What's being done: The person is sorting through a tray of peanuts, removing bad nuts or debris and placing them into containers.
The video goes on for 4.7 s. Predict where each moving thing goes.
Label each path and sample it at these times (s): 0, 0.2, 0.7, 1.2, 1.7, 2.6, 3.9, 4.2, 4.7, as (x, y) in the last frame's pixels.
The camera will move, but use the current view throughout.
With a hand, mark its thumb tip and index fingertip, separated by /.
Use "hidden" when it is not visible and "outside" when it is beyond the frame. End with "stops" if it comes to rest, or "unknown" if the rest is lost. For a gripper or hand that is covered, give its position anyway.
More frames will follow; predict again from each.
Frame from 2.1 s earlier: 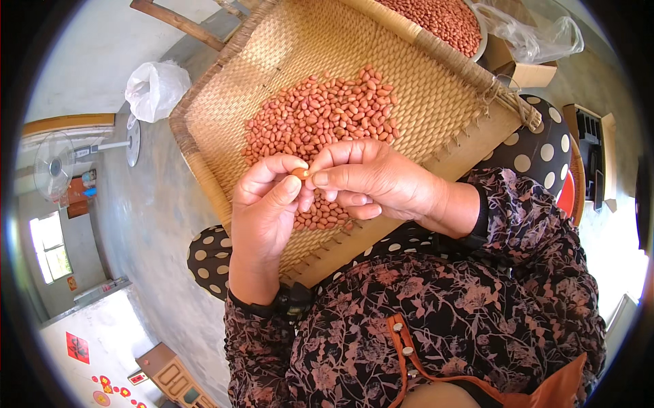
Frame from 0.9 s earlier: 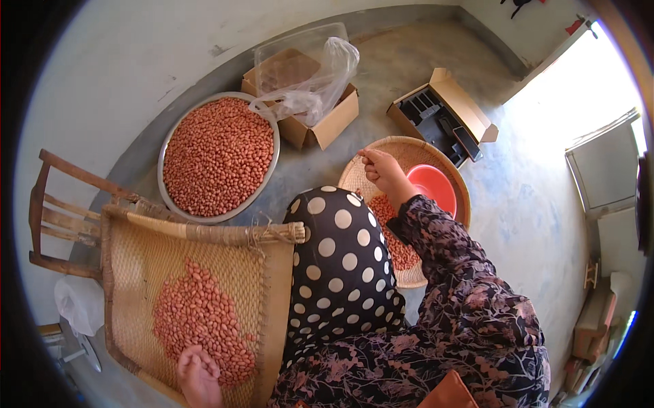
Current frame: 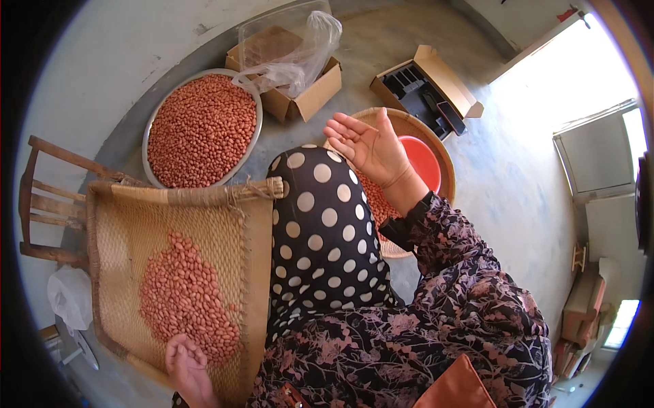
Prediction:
small pile of red-skinned peanuts: (187, 298) (187, 298) (187, 298) (187, 298) (187, 298) (187, 298) (187, 298) (200, 296) (200, 293)
left hand: (180, 346)/(182, 334) (181, 360)/(180, 349) (166, 383)/(166, 373) (150, 355)/(151, 348) (170, 346)/(169, 336) (187, 323)/(171, 307) (183, 337)/(178, 323) (154, 305)/(139, 293) (177, 284)/(159, 267)
right hand: (384, 109)/(337, 118) (394, 117)/(340, 127) (406, 147)/(396, 143) outside (263, 389)/(260, 393) (266, 384)/(258, 393) (265, 386)/(258, 391) (265, 388)/(263, 388) (265, 390)/(264, 387)

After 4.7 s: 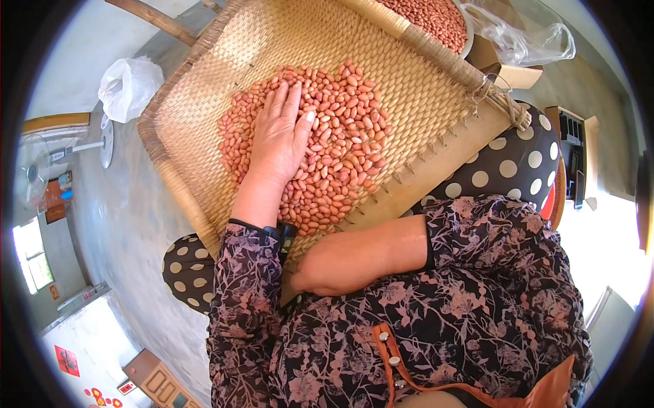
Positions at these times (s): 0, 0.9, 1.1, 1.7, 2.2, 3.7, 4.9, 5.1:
small pile of red-skinned peanuts: (317, 143) (309, 138) (307, 137) (305, 151) stops
right hand: (318, 290)/(314, 286) (315, 286)/(310, 287) (316, 287)/(314, 287) (318, 290)/(317, 287) (320, 302)/(320, 293) (318, 306)/(324, 296) (326, 294)/(319, 288) (323, 295)/(315, 291)

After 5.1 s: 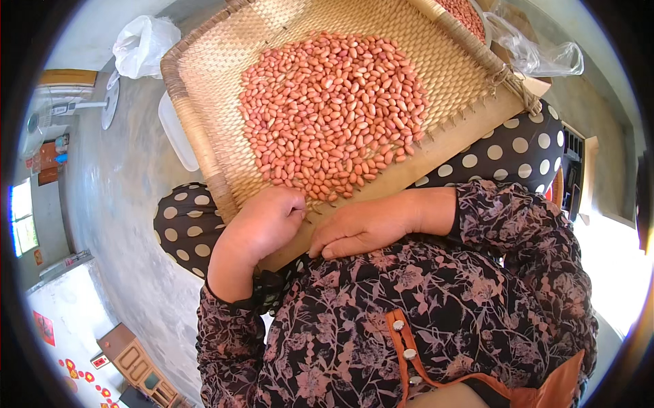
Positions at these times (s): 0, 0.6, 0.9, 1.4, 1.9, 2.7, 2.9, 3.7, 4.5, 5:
left hand: (299, 213)/(298, 213) (301, 193)/(302, 188) (288, 169)/(289, 161) (290, 155)/(295, 141) (362, 208)/(367, 197) (275, 144)/(279, 136) (285, 133)/(288, 127) (302, 131)/(299, 125) (275, 168)/(272, 161) (270, 150)/(272, 146)
right hand: (330, 258)/(319, 256) (324, 228)/(314, 229) (336, 239)/(323, 235) (359, 170)/(354, 160) (403, 136)/(407, 132) (329, 191)/(327, 185) (331, 251)/(331, 247) (325, 236)/(326, 234) (331, 250)/(324, 256) (328, 253)/(322, 252)

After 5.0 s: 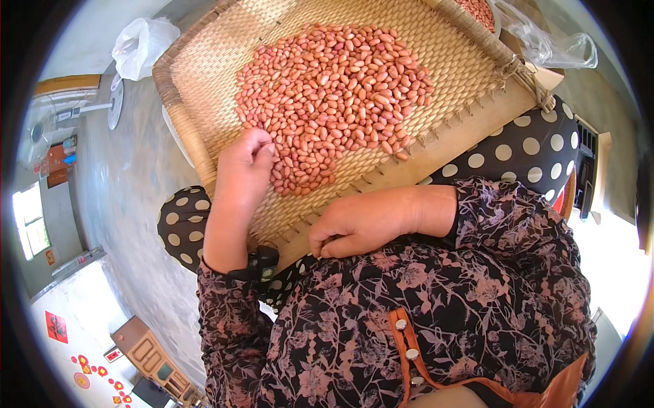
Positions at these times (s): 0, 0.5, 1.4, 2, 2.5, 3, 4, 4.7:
small pile of red-skinned peanuts: (329, 98) (329, 98) (329, 98) (329, 98) (327, 87) (326, 94) (333, 84) (311, 78)
left hand: (270, 150)/(271, 146) (275, 153)/(277, 152) (309, 125)/(307, 120) (299, 129)/(298, 125) (386, 155)/(401, 115) (405, 163)/(427, 141) (362, 79)/(368, 53) (382, 81)/(388, 68)

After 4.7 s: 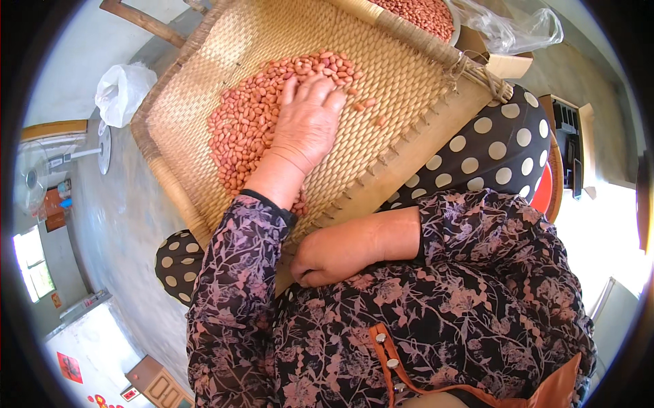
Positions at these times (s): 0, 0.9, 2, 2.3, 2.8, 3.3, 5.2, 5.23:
left hand: (335, 109)/(339, 95) (311, 172)/(315, 152) (255, 197)/(259, 186) (257, 238)/(258, 234) (280, 229)/(288, 227) (290, 204)/(299, 195) (294, 183)/(292, 179) (294, 185)/(292, 180)

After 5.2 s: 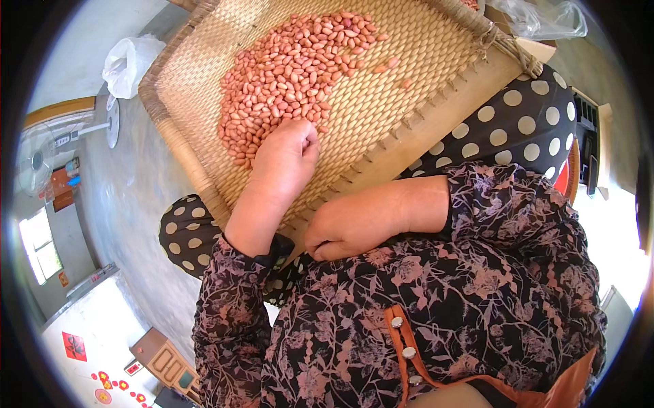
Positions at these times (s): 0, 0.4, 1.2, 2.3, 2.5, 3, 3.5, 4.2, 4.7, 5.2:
left hand: (311, 148)/(309, 143) (320, 124)/(325, 114) (270, 137)/(265, 143) (292, 132)/(294, 136) (265, 148)/(271, 143) (278, 176)/(283, 167) (294, 145)/(303, 133) (290, 140)/(293, 130) (298, 140)/(297, 136) (278, 198)/(276, 191)
right hand: (321, 259)/(324, 253) (321, 259)/(322, 253) (299, 209)/(293, 216) (313, 241)/(324, 252) (305, 217)/(305, 227) (297, 167)/(285, 181) (325, 251)/(325, 260) unknown

